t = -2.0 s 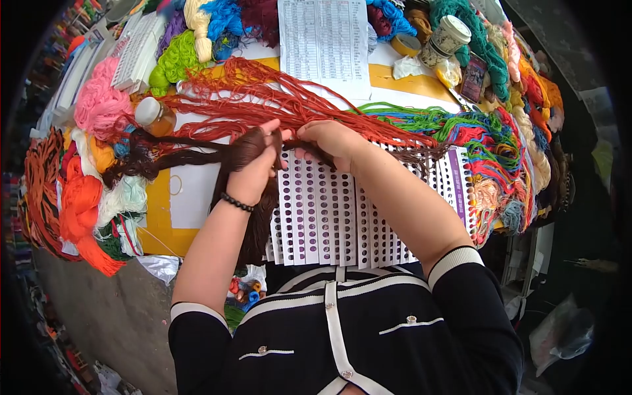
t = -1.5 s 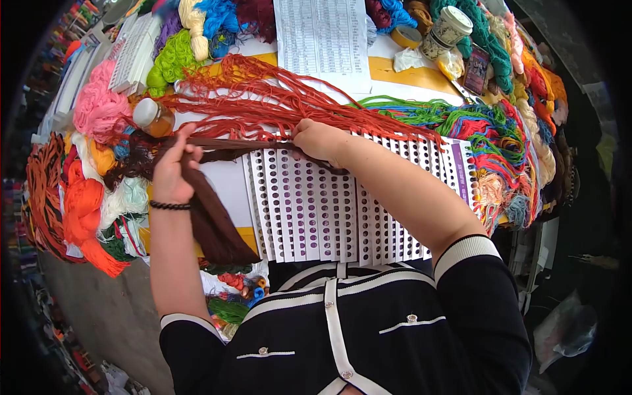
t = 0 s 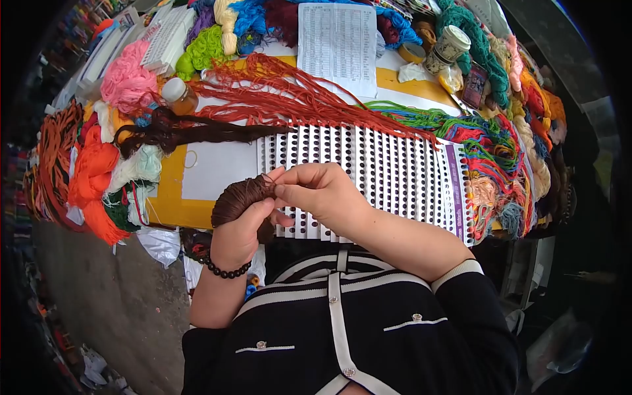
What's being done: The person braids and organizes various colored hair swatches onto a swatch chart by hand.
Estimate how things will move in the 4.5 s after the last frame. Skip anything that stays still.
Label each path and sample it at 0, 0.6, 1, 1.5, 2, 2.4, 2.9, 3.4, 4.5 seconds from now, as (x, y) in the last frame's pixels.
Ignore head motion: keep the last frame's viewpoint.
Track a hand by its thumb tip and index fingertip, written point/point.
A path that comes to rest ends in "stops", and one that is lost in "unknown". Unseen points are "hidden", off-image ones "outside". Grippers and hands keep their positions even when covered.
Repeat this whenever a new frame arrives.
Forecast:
dark brown thread skein: (242, 197) (234, 200) (251, 199) (248, 199) (244, 201) (238, 197) (231, 195) (238, 198) (191, 233)
left hand: (269, 202)/(281, 174) (257, 188)/(271, 177) (274, 205)/(285, 174) (274, 202)/(285, 175) (270, 189)/(285, 180) (234, 197)/(254, 184) (250, 195)/(256, 171) (265, 198)/(277, 173) (109, 235)/(109, 227)
right hand: (283, 191)/(274, 195) (293, 175)/(284, 181) (282, 195)/(278, 197) (284, 193)/(275, 188) (285, 195)/(283, 198) (305, 162)/(318, 173) (276, 181)/(273, 192) (279, 188)/(274, 192) (499, 124)/(491, 131)

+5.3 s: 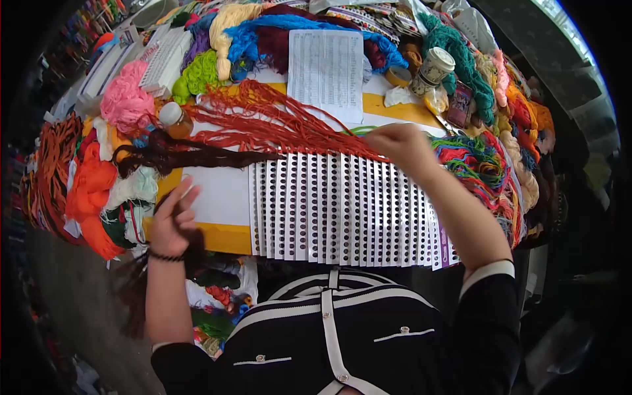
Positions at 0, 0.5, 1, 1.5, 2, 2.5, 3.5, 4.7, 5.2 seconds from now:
dark brown thread skein: (188, 242) (259, 154) (258, 155) (254, 148) (245, 191) (170, 191) (234, 220) (242, 223) (237, 226)
thin bunch of brown strands: (382, 188) (388, 178) (383, 178) (373, 174) (301, 167) (232, 151) hidden hidden hidden
left hand: (172, 196)/(187, 183) (288, 154)/(289, 151) (285, 160)/(285, 154) (280, 142)/(282, 136) (253, 138)/(260, 139) (150, 130)/(157, 125) (261, 210)/(274, 197) (266, 232)/(279, 203) (261, 217)/(275, 205)
right hand: (376, 138)/(374, 138) (302, 156)/(304, 169) (297, 152)/(303, 159) (304, 155)/(302, 158) (305, 156)/(300, 156) (305, 161)/(302, 159) (276, 212)/(268, 214) (274, 222)/(270, 228) (278, 220)/(272, 216)

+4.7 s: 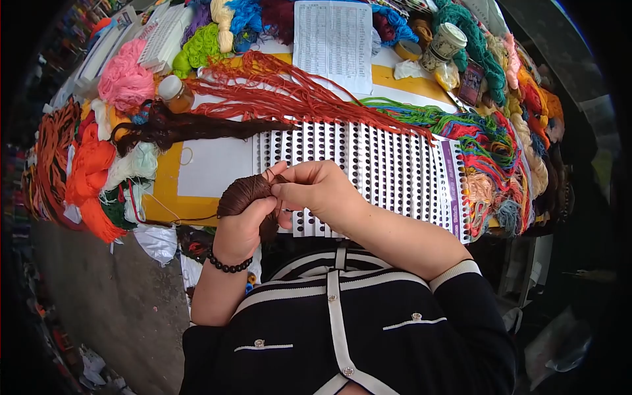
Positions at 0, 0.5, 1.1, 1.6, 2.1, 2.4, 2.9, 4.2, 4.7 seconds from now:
dark brown thread skein: (244, 194) (239, 197) (245, 197) (242, 195) (243, 196) (218, 203) (201, 237) (273, 124) (263, 118)
thin bunch of brown strands: hidden hidden hidden hidden hidden (281, 175) (390, 178) (401, 149) (405, 147)
left hand: (270, 202)/(285, 172) (265, 187)/(280, 174) (273, 202)/(279, 165) (266, 195)/(275, 169) (268, 197)/(275, 171) (226, 202)/(236, 182) (117, 257)/(115, 247) (308, 129)/(305, 118) (296, 119)/(294, 112)
right hand: (279, 191)/(274, 198) (283, 189)/(276, 185) (274, 189)/(271, 192) (275, 190)/(270, 191) (276, 192)/(270, 191) (304, 154)/(300, 152) (525, 107)/(525, 115) (313, 125)/(318, 134) (320, 126)/(321, 128)

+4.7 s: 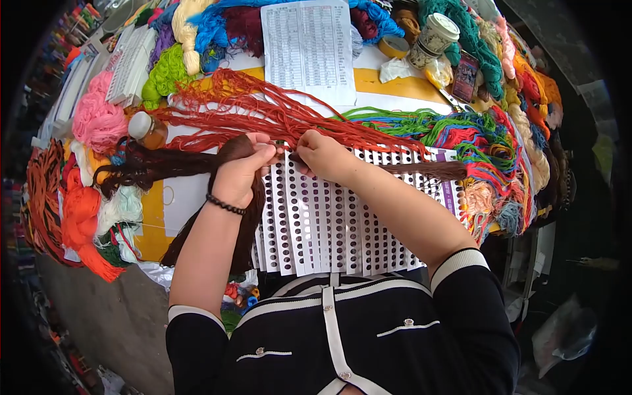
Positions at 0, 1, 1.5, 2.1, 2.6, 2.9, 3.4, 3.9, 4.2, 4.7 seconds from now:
dark brown thread skein: (235, 153) (189, 216) (195, 219) (218, 242) (212, 251) (211, 254) (221, 249) (206, 249) (227, 252) (219, 253)
thin bunch of brown strands: (395, 168) (233, 156) hidden hidden hidden hidden hidden hidden hidden hidden
left hand: (270, 151)/(268, 141) (152, 144)/(161, 129) (217, 220)/(229, 202) (246, 250)/(257, 214) (245, 245)/(254, 222) (244, 240)/(253, 223) (246, 249)/(251, 212) (228, 246)/(237, 217) (258, 244)/(255, 211) (243, 243)/(258, 219)
right hand: (299, 151)/(301, 152) (305, 152)/(300, 152) (261, 204)/(261, 200) (260, 240)/(250, 243) (261, 243)/(253, 243) (261, 242)/(253, 242) (255, 246)/(249, 246) (273, 215)/(267, 217) (252, 240)/(257, 247) (261, 241)/(258, 240)

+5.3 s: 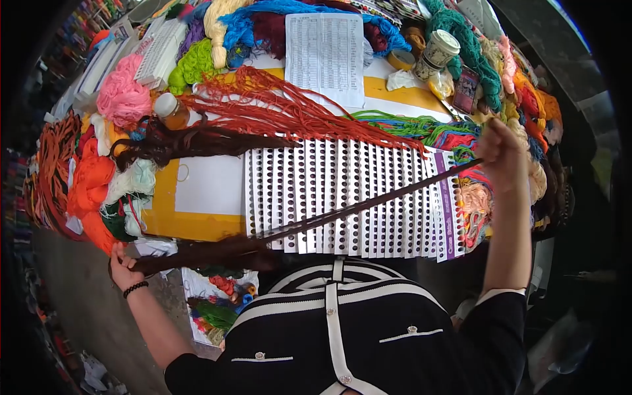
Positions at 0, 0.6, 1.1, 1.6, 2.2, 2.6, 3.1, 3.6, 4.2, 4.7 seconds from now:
dark brown thread skein: (202, 257) (214, 187) (274, 138) (266, 141) (272, 136) (278, 142) (241, 187) (192, 193) (239, 202) (236, 209)
thin bunch of brown strands: (370, 202) (391, 175) (406, 155) (407, 158) (341, 151) (336, 151) (296, 143) (250, 138) hidden hidden
left hand: (113, 248)/(114, 240) (218, 154)/(233, 146) (310, 141)/(309, 134) (297, 148)/(294, 135) (307, 134)/(308, 121) (311, 144)/(314, 124) (236, 119)/(243, 113) (174, 133)/(184, 129) (263, 209)/(276, 180) (264, 211)/(275, 187)
right hand: (501, 122)/(496, 124) (373, 135)/(373, 135) (320, 141)/(321, 152) (320, 140)/(321, 144) (329, 139)/(323, 137) (324, 137)/(319, 137) (322, 142)/(316, 143) (317, 145)/(317, 144) (275, 200)/(266, 204) (276, 204)/(267, 206)

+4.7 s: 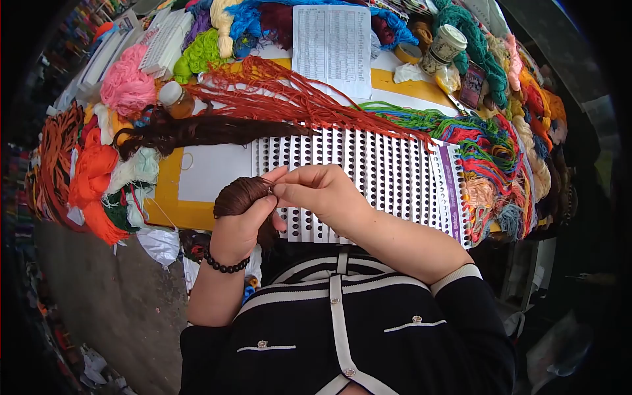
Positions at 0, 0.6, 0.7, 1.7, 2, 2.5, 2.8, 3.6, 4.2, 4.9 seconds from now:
dark brown thread skein: (242, 196) (240, 195) (239, 195) (233, 197) (242, 197) (246, 199) (248, 201) (238, 205) (210, 236) (207, 184)
thin bunch of brown strands: hidden hidden hidden hidden hidden hidden hidden hidden (383, 194) (437, 161)
left hand: (270, 198)/(282, 174) (267, 200)/(275, 171) (268, 200)/(277, 172) (254, 199)/(266, 174) (269, 202)/(278, 172) (270, 207)/(281, 177) (274, 206)/(284, 176) (264, 195)/(279, 183) (121, 230)/(121, 220) (281, 128)/(292, 126)
right hand: (283, 190)/(274, 192) (286, 184)/(281, 190) (284, 188)/(281, 194) (301, 168)/(300, 172) (291, 176)/(293, 181) (281, 195)/(277, 198) (278, 197)/(276, 201) (282, 199)/(277, 196) (513, 128)/(506, 124) (349, 138)/(352, 137)

